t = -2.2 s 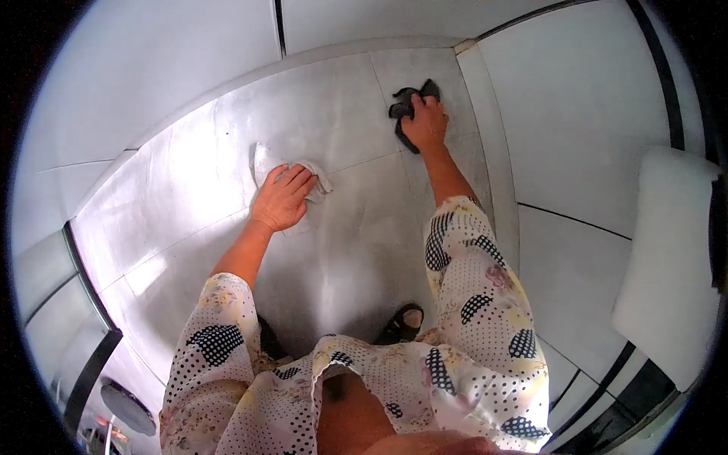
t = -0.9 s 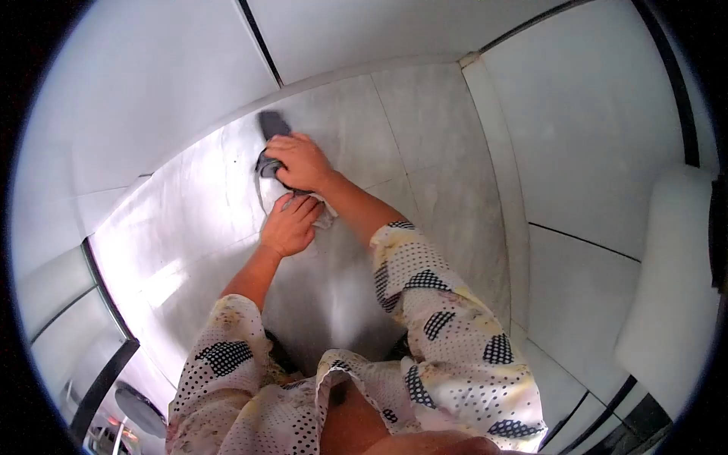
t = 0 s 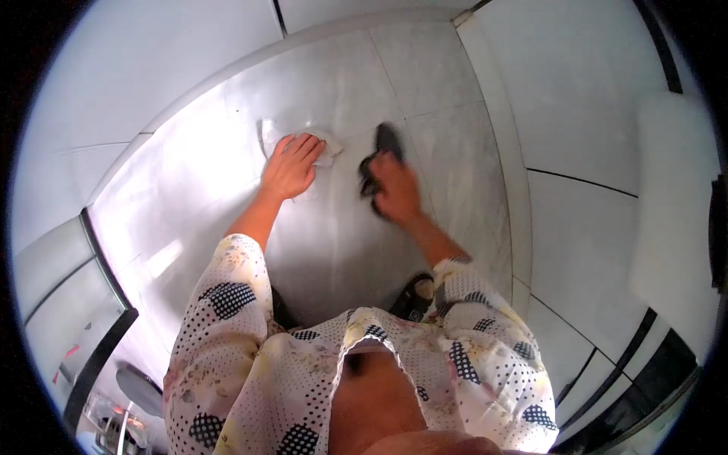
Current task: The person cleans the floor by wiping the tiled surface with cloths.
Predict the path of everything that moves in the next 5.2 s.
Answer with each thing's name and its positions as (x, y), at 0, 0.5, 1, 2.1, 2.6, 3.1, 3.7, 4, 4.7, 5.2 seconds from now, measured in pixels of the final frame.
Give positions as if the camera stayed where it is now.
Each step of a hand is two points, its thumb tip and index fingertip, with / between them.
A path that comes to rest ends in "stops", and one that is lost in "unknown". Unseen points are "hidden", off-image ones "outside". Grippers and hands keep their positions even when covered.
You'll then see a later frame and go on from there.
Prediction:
white cloth: (296, 141) (314, 207) (299, 84) (261, 87) (281, 241) (265, 151) (229, 149) (246, 192) (235, 142) (229, 149)
dark gray cloth: (381, 163) (437, 105) (380, 144) (380, 140) (381, 141) (354, 200) (370, 188) stops
left hand: (312, 167)/(322, 143) (339, 233)/(346, 207) (321, 108)/(323, 82) (285, 98)/(280, 80) (304, 251)/(322, 243) (284, 159)/(280, 133) (254, 142)/(247, 120) (270, 184)/(272, 161) (242, 137)/(249, 119) (237, 150)/(244, 132)
right hand: (385, 193)/(379, 166) (423, 110)/(432, 88) (379, 156)/(380, 130) (378, 155)/(380, 131) (377, 155)/(379, 132) (364, 219)/(355, 198) (370, 205)/(368, 180) stops

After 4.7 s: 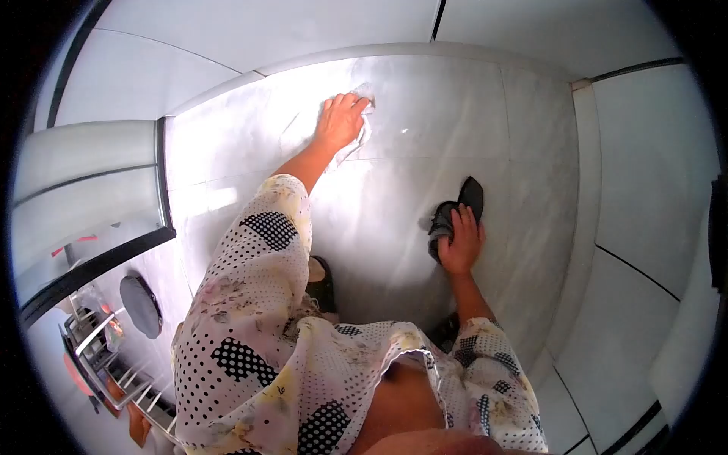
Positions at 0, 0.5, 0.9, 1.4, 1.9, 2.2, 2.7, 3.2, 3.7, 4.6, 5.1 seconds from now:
white cloth: (345, 121) (336, 124) (322, 121) (358, 116) (425, 128) (478, 187) (429, 168) (423, 162) (404, 193) (419, 161) (456, 179)
dark gray cloth: (455, 215) (456, 216) (455, 216) (455, 163) (539, 267) (472, 265) (524, 292) (375, 376) (520, 327) (352, 239) (476, 302)
left hand: (353, 118)/(366, 105) (344, 128)/(357, 115) (331, 129)/(340, 114) (369, 127)/(369, 101) (432, 140)/(442, 114) (478, 227)/(503, 222) (425, 180)/(453, 173) (419, 175)/(445, 169) (399, 214)/(427, 213) (445, 205)/(469, 194) (467, 226)/(490, 223)
right hand: (447, 235)/(455, 210) (447, 234)/(456, 210) (448, 233)/(456, 210) (438, 184)/(447, 157) (525, 255)/(546, 255) (451, 271)/(480, 261) (508, 282)/(528, 287) (388, 377)/(379, 381) (520, 317)/(527, 327) (339, 266)/(350, 244) (474, 305)/(489, 297)

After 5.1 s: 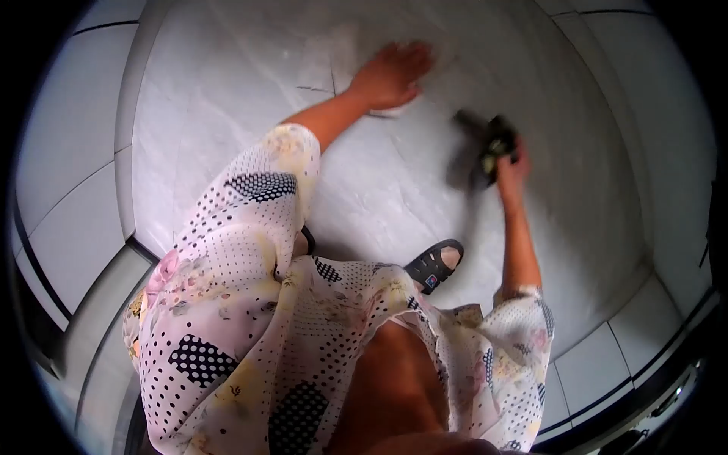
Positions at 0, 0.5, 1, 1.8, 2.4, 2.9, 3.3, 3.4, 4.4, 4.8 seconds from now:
white cloth: (364, 73) (363, 187) (227, 43) (352, 177) (349, 165) (302, 175) outside outside (148, 184) (139, 184)
dark gray cloth: (491, 146) (494, 120) (484, 155) (363, 77) (377, 70) (348, 129) (397, 125) (409, 121) (490, 119) (490, 125)
left hand: (415, 94)/(430, 72) (379, 213)/(406, 206) (227, 48)/(209, 41) (391, 177)/(370, 150) (376, 172)/(369, 145) (323, 163)/(329, 149) outside outside (155, 171)/(139, 178) (123, 190)/(119, 195)
right hand: (491, 149)/(499, 131) (475, 131)/(493, 107) (466, 163)/(484, 140) (363, 94)/(355, 70) (378, 86)/(370, 62) (358, 157)/(342, 133) (406, 155)/(392, 128) (418, 155)/(403, 126) (489, 140)/(487, 108) (490, 149)/(489, 115)

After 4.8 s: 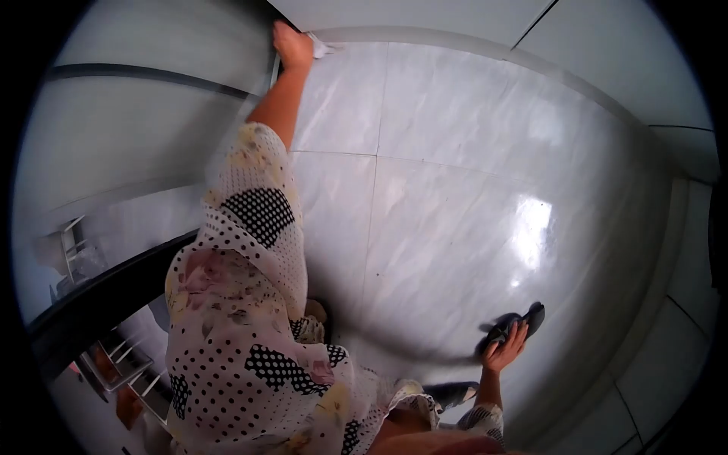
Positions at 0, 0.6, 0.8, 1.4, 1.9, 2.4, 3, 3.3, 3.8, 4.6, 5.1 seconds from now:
white cloth: (313, 45) (319, 88) (329, 139) (349, 188) (348, 166) (369, 114) (420, 158) (376, 213) (367, 168) (360, 185) (386, 292)
dark gray cloth: (511, 326) (511, 326) (508, 324) (508, 254) (549, 289) (582, 273) (464, 169) (413, 229) (498, 225) (524, 268) (522, 257)
left hand: (303, 28)/(294, 24) (333, 93)/(320, 76) (342, 141)/(333, 125) (351, 189)/(353, 178) (355, 165)/(345, 149) (392, 110)/(377, 93) (437, 175)/(454, 164) (392, 227)/(406, 222) (367, 151)/(378, 146) (382, 197)/(392, 177) (379, 283)/(395, 286)
right hand: (496, 337)/(516, 321) (497, 336)/(515, 320) (495, 335)/(514, 319) (492, 263)/(506, 251) (554, 292)/(564, 283) (580, 261)/(591, 266) (455, 197)/(457, 180) (410, 250)/(407, 236) (502, 229)/(500, 217) (512, 279)/(525, 264) (512, 267)/(523, 252)

